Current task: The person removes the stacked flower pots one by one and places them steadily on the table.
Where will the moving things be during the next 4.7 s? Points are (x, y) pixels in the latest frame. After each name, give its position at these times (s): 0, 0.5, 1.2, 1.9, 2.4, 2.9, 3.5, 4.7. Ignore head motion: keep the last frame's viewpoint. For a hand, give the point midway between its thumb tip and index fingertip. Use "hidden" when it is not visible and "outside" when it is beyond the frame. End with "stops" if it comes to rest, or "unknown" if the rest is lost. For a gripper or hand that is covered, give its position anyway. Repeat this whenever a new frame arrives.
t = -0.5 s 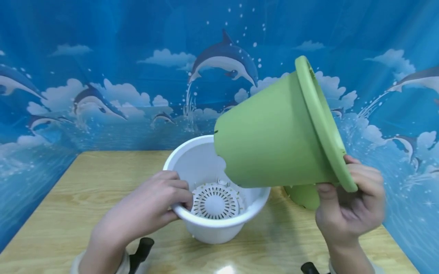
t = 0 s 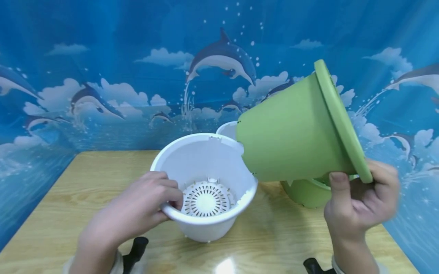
green plastic flower pot: (302, 131) (294, 144) (295, 153) (285, 172) (277, 182) (273, 190) stops
large white plastic flower pot: (204, 187) (190, 178) (182, 174) (174, 171) (174, 171) (174, 171) (174, 171) (182, 173)
left hand: (181, 218) (171, 210) (166, 205) (161, 201) (162, 201) (162, 202) (162, 201) (177, 206)
right hand: (345, 170) (322, 167) (304, 173) (278, 181) (263, 188) (256, 198) (256, 205) (255, 206)

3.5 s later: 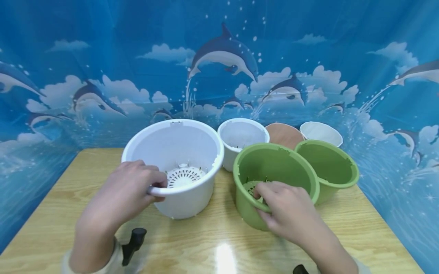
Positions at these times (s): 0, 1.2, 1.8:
large white plastic flower pot: (176, 167) (184, 170) (194, 165)
left hand: (164, 198) (179, 203) (190, 196)

